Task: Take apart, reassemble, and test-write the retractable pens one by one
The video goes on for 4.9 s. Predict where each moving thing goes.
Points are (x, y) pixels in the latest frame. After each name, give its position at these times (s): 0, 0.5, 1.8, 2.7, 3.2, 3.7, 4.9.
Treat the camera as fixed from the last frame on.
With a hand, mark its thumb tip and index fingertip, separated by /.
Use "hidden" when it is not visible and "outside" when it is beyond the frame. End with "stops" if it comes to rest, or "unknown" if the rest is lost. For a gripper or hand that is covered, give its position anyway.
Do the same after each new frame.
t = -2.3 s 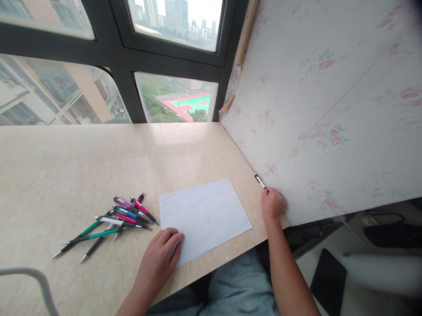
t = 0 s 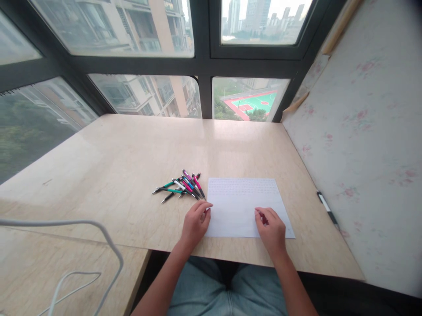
pink retractable pen barrel: (198, 185) (198, 185) (204, 189) (234, 212) (246, 222) (221, 218) (219, 222)
left hand: (208, 211)/(214, 208) (196, 195)/(201, 191) (203, 187)/(206, 192) (234, 217)/(231, 215) (251, 234)/(250, 226) (233, 221)/(232, 219) (232, 224)/(230, 222)
right hand: (259, 213)/(255, 211) (260, 213)/(256, 212) (262, 212)/(258, 211) (262, 214)/(257, 207) (254, 212)/(249, 208) (255, 220)/(243, 227) (245, 230)/(243, 232)

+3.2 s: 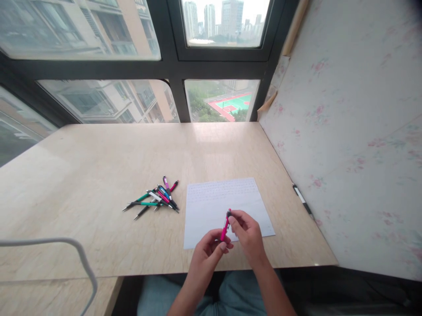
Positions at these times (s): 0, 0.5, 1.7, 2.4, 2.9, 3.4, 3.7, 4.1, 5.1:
pink retractable pen barrel: (226, 229) (199, 229) (197, 233) (198, 234) (196, 236) (196, 236) (195, 235) (189, 232) (192, 230)
small metal pen tip cone: hidden hidden hidden hidden hidden hidden (223, 232) (223, 212) (216, 202)
left hand: (228, 243)/(228, 233) (210, 231)/(210, 229) (209, 235)/(208, 232) (210, 234)/(210, 229) (210, 235)/(209, 231) (209, 234)/(208, 230) (208, 233)/(207, 229) (202, 229)/(200, 226) (206, 229)/(206, 226)
right hand: (231, 218)/(227, 214) (232, 226)/(222, 235) (223, 239)/(222, 241) (226, 233)/(222, 235) (225, 236)/(222, 237) (224, 234)/(221, 234) (226, 233)/(223, 232) (226, 211)/(223, 212) (217, 228)/(215, 228)

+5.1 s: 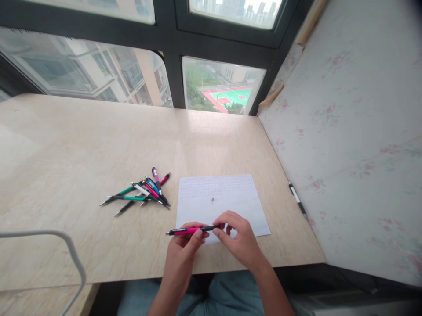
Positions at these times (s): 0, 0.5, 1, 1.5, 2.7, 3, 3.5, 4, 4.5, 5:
pink retractable pen barrel: (185, 232) (176, 230) (177, 231) (177, 231) (177, 232) (177, 234) (177, 233) (181, 235) (183, 235) (185, 235)
black rubber grip sleeve: (209, 228) (226, 221) (221, 208) (222, 207) (222, 201) (216, 200) stops
black plastic pen tube: hidden (199, 225) (201, 226) (201, 228) (200, 228) (201, 230) (201, 230) (204, 232) (207, 233) (207, 234)
left hand: (201, 230)/(201, 226) (191, 228)/(189, 223) (192, 229)/(190, 225) (192, 229)/(190, 225) (192, 232)/(190, 226) (192, 232)/(191, 227) (192, 233)/(191, 228) (193, 233)/(193, 229) (196, 234)/(196, 230) (193, 235)/(196, 232)
right hand: (214, 230)/(212, 229) (231, 226)/(224, 222) (225, 212)/(221, 207) (227, 209)/(222, 207) (226, 206)/(225, 206) (220, 204)/(219, 205) (213, 221)/(210, 230) (213, 228)/(213, 239) (216, 228)/(214, 236) (213, 235)/(211, 243)

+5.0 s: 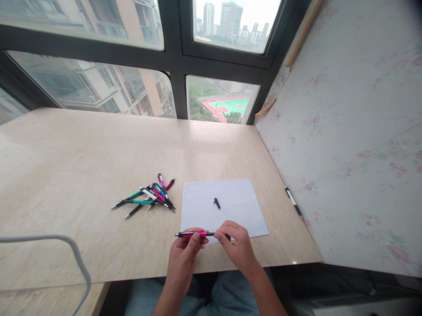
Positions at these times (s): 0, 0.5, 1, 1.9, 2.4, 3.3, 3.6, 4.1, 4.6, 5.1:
black plastic pen tube: (211, 233) (213, 242) (215, 237) (217, 233) (214, 234) (231, 222) (226, 209) (222, 206) stops
thin ink refill: hidden hidden hidden hidden hidden (205, 228) (207, 229) (212, 231) (217, 234) (210, 226)
left hand: (198, 234)/(201, 232) (205, 240)/(205, 238) (201, 234)/(201, 232) (201, 233)/(202, 231) (200, 233)/(201, 230) (190, 230)/(190, 228) (192, 231)/(192, 229) (197, 232)/(197, 229) (201, 233)/(202, 232) (194, 228)/(193, 226)
right hand: (216, 234)/(215, 242) (218, 238)/(216, 253) (214, 241)/(216, 237) (220, 235)/(217, 228) (220, 232)/(217, 230) (236, 227)/(235, 224) (231, 214)/(230, 215) (228, 216)/(220, 221) (223, 237)/(218, 237) (238, 219)/(232, 217)

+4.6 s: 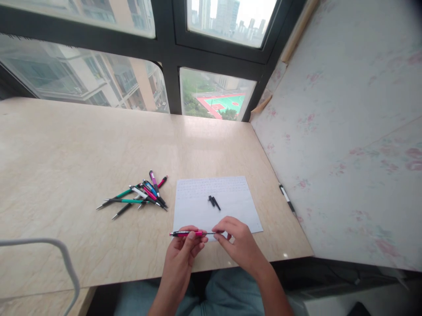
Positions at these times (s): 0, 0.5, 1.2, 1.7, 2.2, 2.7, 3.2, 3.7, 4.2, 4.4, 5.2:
pink retractable pen barrel: (188, 233) (180, 227) (185, 228) (178, 229) (185, 228) (190, 225) (189, 227) (186, 228) stops
thin ink refill: (211, 233) (203, 226) (208, 229) (225, 211) (222, 207) stops
left hand: (195, 232)/(195, 230) (187, 227)/(186, 225) (194, 228)/(195, 227) (184, 225)/(185, 225) (190, 225)/(192, 225) (198, 223)/(198, 223) (195, 226)/(196, 226) (192, 226)/(193, 226) stops
right hand: (218, 234)/(212, 235) (232, 216)/(227, 215) (215, 221)/(209, 223) (234, 218)/(230, 220) (217, 216)/(211, 221) (210, 221)/(208, 221) (229, 205)/(225, 204) (219, 211)/(215, 210) (220, 218)/(217, 220) (224, 218)/(219, 216) (228, 212)/(224, 213)

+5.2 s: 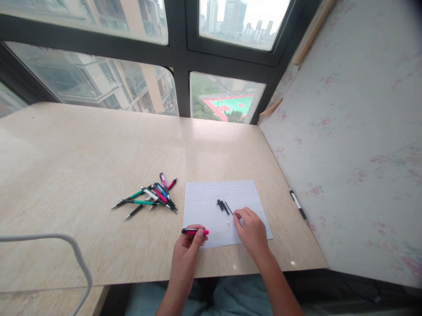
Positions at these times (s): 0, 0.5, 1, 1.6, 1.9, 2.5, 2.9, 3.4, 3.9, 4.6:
pink retractable pen barrel: (196, 232) (197, 231) (203, 229) (210, 229) (236, 208) (235, 208) (235, 208) (235, 208) (235, 208) (232, 212)
left hand: (202, 230)/(203, 230) (202, 230)/(203, 229) (212, 228)/(210, 228) (218, 233)/(216, 228) (209, 233)/(209, 231) (207, 238)/(208, 239) (208, 241)/(210, 245) (204, 241)/(206, 243) (201, 237)/(203, 240) (205, 231)/(207, 227)
right hand: (237, 217)/(233, 218) (235, 210)/(232, 211) (226, 222)/(220, 228) (223, 234)/(219, 238) (244, 215)/(241, 216) (243, 218)/(243, 219) (251, 225)/(250, 237) (249, 228)/(248, 239) (249, 225)/(245, 229) (242, 222)/(236, 226)

